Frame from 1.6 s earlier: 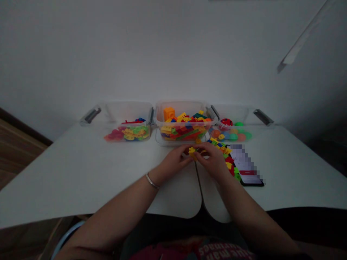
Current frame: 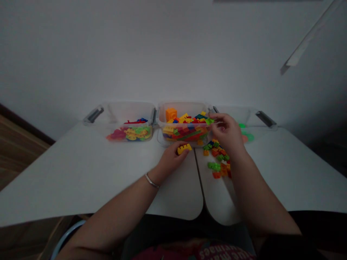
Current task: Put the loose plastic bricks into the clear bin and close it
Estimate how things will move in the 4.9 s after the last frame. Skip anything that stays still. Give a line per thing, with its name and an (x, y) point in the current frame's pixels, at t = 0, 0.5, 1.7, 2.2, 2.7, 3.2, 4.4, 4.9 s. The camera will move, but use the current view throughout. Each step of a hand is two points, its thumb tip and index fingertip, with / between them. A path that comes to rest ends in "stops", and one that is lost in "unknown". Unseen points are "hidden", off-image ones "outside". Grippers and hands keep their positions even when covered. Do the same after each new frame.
long yellow brick: (184, 149) (185, 148) (182, 145) (200, 132) (211, 116) (207, 119) stops
left hand: (187, 150)/(187, 145) (188, 149)/(188, 145) (187, 143)/(178, 142) (183, 141)/(183, 142) (182, 142)/(183, 144) stops
right hand: (212, 126)/(209, 119) (202, 130)/(199, 120) (185, 144)/(184, 142) (205, 133)/(206, 130) (214, 127)/(212, 121) (208, 132)/(210, 116) (200, 142)/(204, 141) (201, 136)/(197, 131)

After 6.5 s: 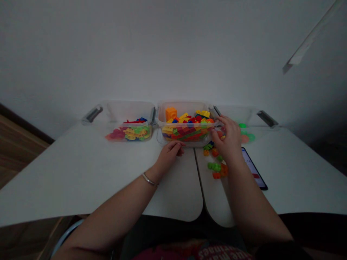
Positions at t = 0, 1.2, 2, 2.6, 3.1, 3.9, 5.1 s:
small yellow-orange brick: (206, 152) (206, 153) (222, 121) (207, 123) hidden hidden hidden
small green brick: hidden hidden (211, 144) hidden hidden (210, 144) (215, 121)
right hand: (213, 130)/(216, 119) (207, 156)/(203, 153) (221, 127)/(221, 126) (203, 131)/(204, 118) (206, 133)/(206, 118) (206, 147)/(209, 146) (220, 128)/(214, 125)

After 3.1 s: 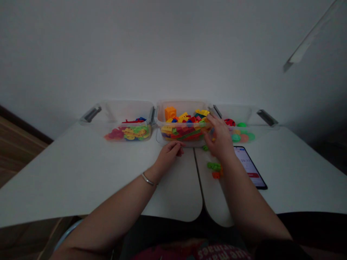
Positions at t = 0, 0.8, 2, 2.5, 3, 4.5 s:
small green brick: hidden (209, 144) (215, 120) hidden hidden hidden
right hand: (206, 133)/(206, 117) (205, 147)/(209, 146) (219, 127)/(214, 124) (206, 132)/(207, 118) (206, 131)/(208, 115) (204, 151)/(204, 149)

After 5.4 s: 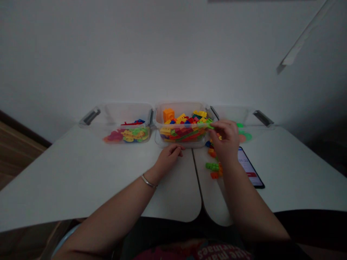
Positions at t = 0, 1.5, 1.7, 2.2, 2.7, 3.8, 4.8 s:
small blue brick: (208, 144) (208, 144) (208, 144) (208, 144) (208, 144) (186, 123) (186, 123)
right hand: (210, 129)/(209, 126) (218, 130)/(218, 126) (211, 138)/(211, 138) (209, 146)/(207, 141) (209, 146)/(208, 141) (190, 135)/(191, 122) (211, 145)/(215, 143)

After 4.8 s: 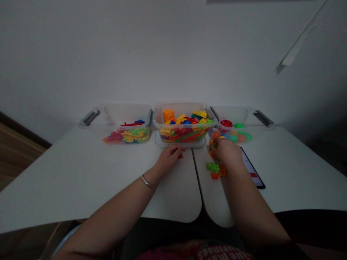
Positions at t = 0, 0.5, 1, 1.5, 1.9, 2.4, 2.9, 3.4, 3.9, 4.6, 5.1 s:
small green brick: (215, 144) (211, 145) (217, 137) hidden hidden hidden hidden hidden hidden hidden hidden
small red brick: hidden hidden (208, 149) (208, 149) (208, 149) (208, 149) (208, 149) (207, 147) (213, 142) (197, 120) (197, 121)
right hand: (211, 145)/(215, 144) (207, 147)/(207, 145) (212, 135)/(213, 134) (201, 128)/(201, 112) (187, 136)/(189, 118) (204, 135)/(202, 126) (210, 141)/(209, 140) (206, 149)/(205, 143) (208, 143)/(208, 139) (195, 131)/(192, 119) (189, 136)/(193, 115)

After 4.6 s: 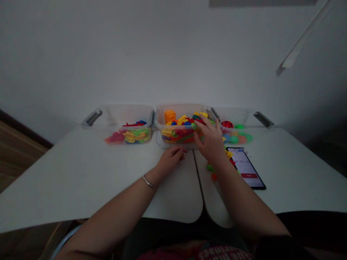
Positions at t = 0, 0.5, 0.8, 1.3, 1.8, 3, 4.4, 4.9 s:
flat yellow brick: (214, 144) (214, 144) (214, 144) (214, 144) (212, 145) (213, 139) (204, 118) (204, 118)
right hand: (197, 132)/(195, 120) (191, 137)/(195, 116) (196, 134)/(200, 114) (223, 132)/(217, 129) (215, 142)/(216, 143) (213, 142)/(211, 138) (217, 133)/(215, 124) (216, 155)/(217, 152)

